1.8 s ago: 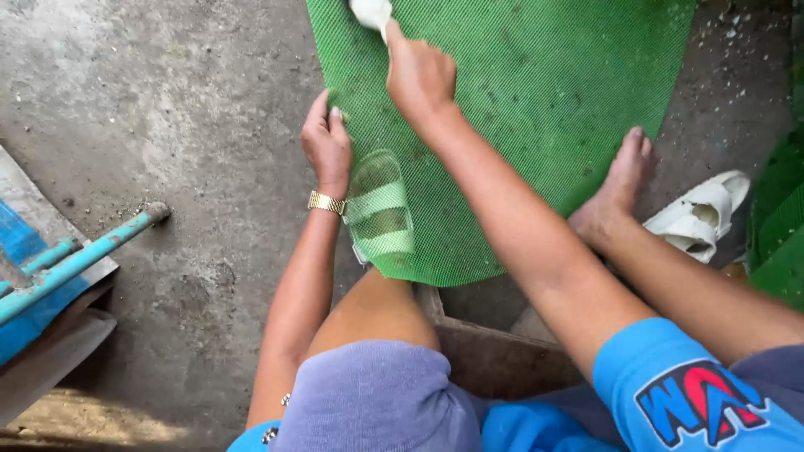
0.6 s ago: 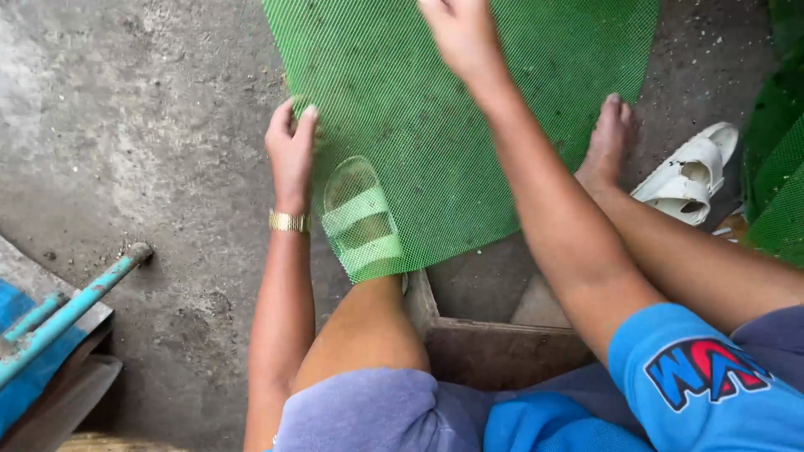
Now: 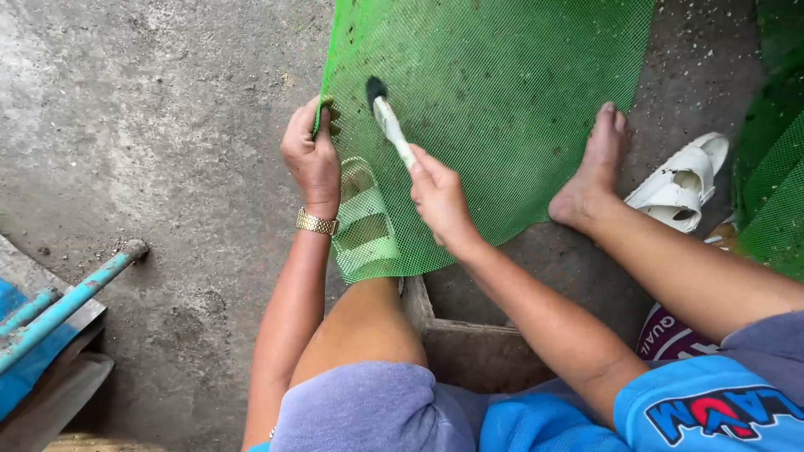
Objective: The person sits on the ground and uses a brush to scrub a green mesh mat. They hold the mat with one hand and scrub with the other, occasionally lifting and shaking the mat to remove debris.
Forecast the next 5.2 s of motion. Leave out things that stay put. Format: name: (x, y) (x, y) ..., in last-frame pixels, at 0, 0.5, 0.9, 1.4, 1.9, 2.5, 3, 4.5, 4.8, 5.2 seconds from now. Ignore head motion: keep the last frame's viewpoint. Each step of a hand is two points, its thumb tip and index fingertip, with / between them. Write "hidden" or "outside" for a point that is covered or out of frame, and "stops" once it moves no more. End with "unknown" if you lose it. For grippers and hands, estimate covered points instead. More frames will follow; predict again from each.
green mesh mat: (484, 94) (472, 100) (496, 82) (497, 88) (490, 69) (506, 74) (494, 72) (468, 65) stops
white brush with black bristles: (392, 129) (413, 134) (460, 45) (424, 75) (435, 113) (434, 93) (425, 98) (435, 121) (381, 69) (371, 63)
left hand: (322, 108)/(329, 96) (312, 116)/(324, 108) (322, 121)/(329, 106) (347, 120)/(363, 107) (327, 120)/(336, 108) (343, 124)/(351, 112) (344, 126)/(354, 112) (312, 113)/(322, 109) (307, 108)/(315, 98) (310, 109)/(319, 102)
right hand: (416, 168)/(410, 147) (437, 176)/(426, 167) (475, 83)/(471, 103) (437, 103)/(429, 104) (459, 150)/(453, 126) (459, 123)/(448, 103) (451, 124)/(440, 108) (460, 156)/(452, 142) (415, 120)/(403, 99) (403, 107)/(391, 82)

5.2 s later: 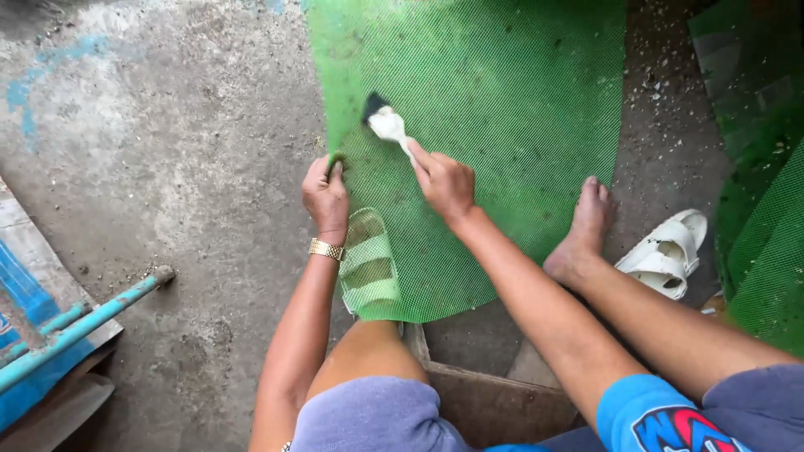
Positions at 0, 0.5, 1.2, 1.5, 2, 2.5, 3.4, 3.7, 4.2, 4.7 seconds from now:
green mesh mat: (471, 132) (485, 135) (470, 127) (464, 136) (442, 151) (442, 153) (442, 158) (444, 156) (447, 158) (437, 161)
white brush with black bristles: (391, 128) (402, 137) (459, 140) (438, 107) (569, 64) (501, 55) (484, 79) (507, 27) (501, 45) (564, 50)
left hand: (337, 161)/(345, 156) (346, 158)/(355, 154) (340, 160)/(348, 155) (333, 163)/(340, 159) (330, 176)/(331, 165) (331, 178)/(333, 163) (333, 182)/(336, 170) (333, 184)/(337, 171) (333, 185)/(339, 180) (331, 189)/(335, 182)
right hand: (415, 164)/(406, 144) (424, 170)/(417, 151) (485, 166)/(486, 157) (440, 152)/(460, 121) (572, 100)/(584, 77) (507, 99)/(503, 74) (484, 118)/(485, 92) (515, 64)/(505, 58) (508, 90)/(505, 58) (572, 81)/(568, 60)

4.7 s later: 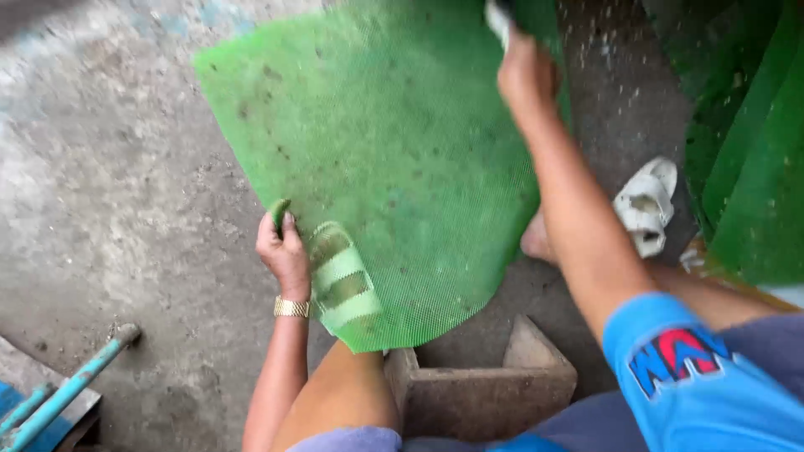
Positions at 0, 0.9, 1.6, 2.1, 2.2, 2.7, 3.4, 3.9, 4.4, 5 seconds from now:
green mesh mat: (389, 163) (411, 132) (389, 159) (396, 155) (396, 151) (404, 138) (410, 131) (416, 126) (419, 128) (424, 128)
white brush with black bristles: (501, 23) (303, 52) (326, 55) (423, 32) (416, 47) (432, 139) (431, 94) (382, 139) (378, 139) (404, 119)
left hand: (284, 213)/(287, 205) (286, 205)/(288, 194) (286, 205)/(290, 196) (290, 209)/(289, 198) (290, 207)/(285, 199) (294, 164)/(290, 157) (303, 177)/(298, 168) (302, 179)/(297, 172) stops
right hand: (516, 55)/(508, 33) (337, 90)/(314, 61) (352, 85)/(334, 62) (435, 65)/(428, 39) (428, 89)/(421, 58) (450, 173)/(426, 186) (436, 162)/(424, 156) (405, 180)/(413, 185) (405, 176)/(417, 181) (424, 168)/(431, 172)

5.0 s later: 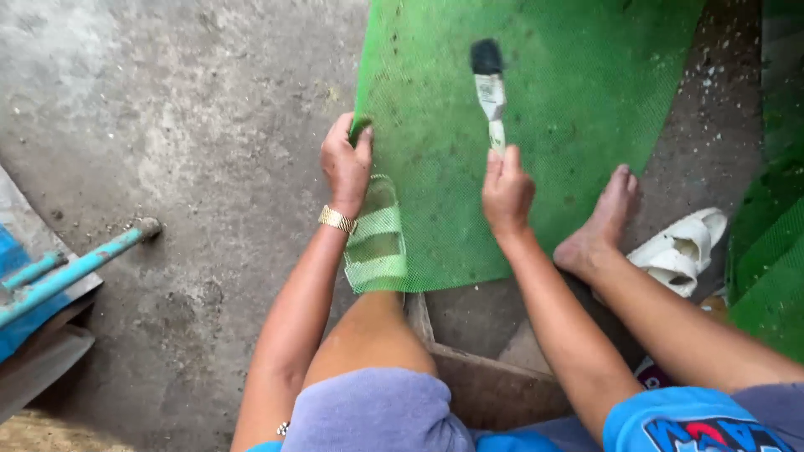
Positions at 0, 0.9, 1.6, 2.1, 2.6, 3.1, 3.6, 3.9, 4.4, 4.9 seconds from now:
green mesh mat: (515, 113) (521, 114) (517, 110) (530, 114) (539, 114) (544, 115) (518, 118) (509, 112) (562, 137) (526, 119)
white brush with black bristles: (491, 98) (498, 80) (478, 127) (452, 131) (463, 131) (483, 109) (418, 156) (562, 134) (538, 184) (470, 189)
left hand: (368, 128)/(367, 120) (373, 129)/(371, 119) (379, 116)/(387, 104) (375, 135)/(390, 122) (372, 138)/(390, 124) (379, 136)/(397, 121) (367, 119)/(380, 110) (365, 118)/(366, 115) (399, 227)/(396, 219) (415, 172)/(377, 154)
right hand: (494, 154)/(498, 160) (505, 144)/(511, 149) (493, 168)/(493, 142) (479, 156)/(474, 140) (498, 156)/(488, 146) (499, 143)/(491, 141) (452, 193)/(446, 180) (573, 169)/(567, 159) (535, 221)/(544, 198) (472, 225)/(475, 200)

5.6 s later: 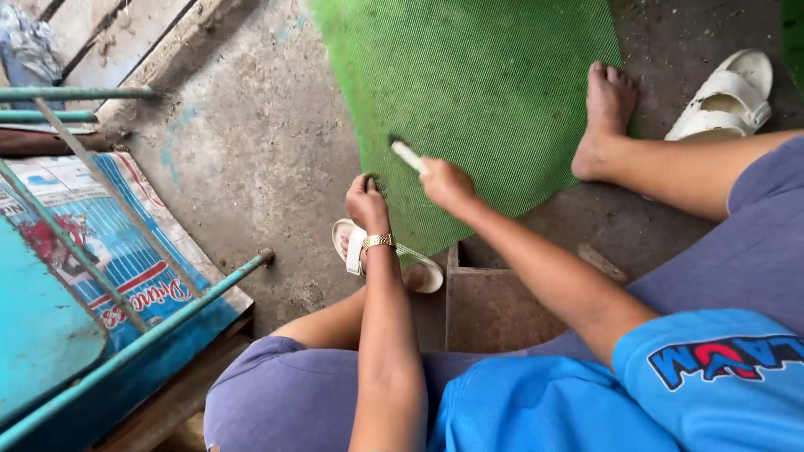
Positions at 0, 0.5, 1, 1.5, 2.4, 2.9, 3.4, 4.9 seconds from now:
green mesh mat: (471, 82) (457, 85) (477, 83) (474, 78) (472, 67) (481, 75) (483, 76) (581, 8)
white brush with black bristles: (407, 154) (419, 157) (431, 143) (431, 137) (446, 112) (446, 121) (426, 143) (559, 107)
left hand: (369, 179)/(373, 175) (379, 182)/(382, 176) (377, 186)/(380, 179) (376, 180)/(378, 173) (377, 159)/(381, 147) (370, 154)/(377, 143) (375, 156)/(380, 144) (560, 95)/(572, 89)
right hand: (423, 178)/(419, 163) (435, 178)/(431, 167) (455, 176)/(455, 167) (458, 165)/(459, 159) (462, 130)/(460, 120) (461, 141)/(456, 137) (449, 155)/(446, 168) (566, 109)/(564, 119)

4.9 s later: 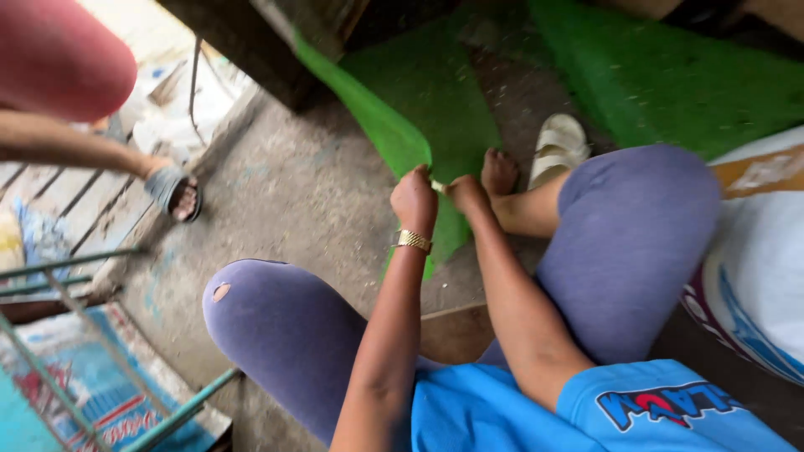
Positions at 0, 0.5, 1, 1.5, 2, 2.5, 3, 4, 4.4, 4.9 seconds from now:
green mesh mat: (408, 126) (432, 115) (453, 120) (439, 156) (446, 146) (446, 140) (430, 148) (425, 161) stops
white brush with black bristles: (438, 187) (469, 174) (484, 126) (452, 171) (420, 157) (396, 150) (413, 157) (408, 163) (389, 187) (404, 168)
left hand: (420, 179)/(429, 173) (457, 153)/(458, 158) (448, 151)/(459, 134) (362, 181)/(365, 167) (358, 169)/(370, 163) (347, 173)/(357, 168) (347, 191)/(355, 184) (340, 206)/(350, 198) (346, 205)/(353, 202) (347, 204)/(356, 197)
right hand: (442, 187)/(448, 194) (484, 148)/(492, 152) (496, 149)/(494, 147) (470, 189)/(475, 183) (437, 168)/(434, 163) (418, 167)/(413, 160) (429, 165)/(427, 163) (420, 174)/(418, 168) (408, 201)/(406, 194) (416, 179)/(417, 176)

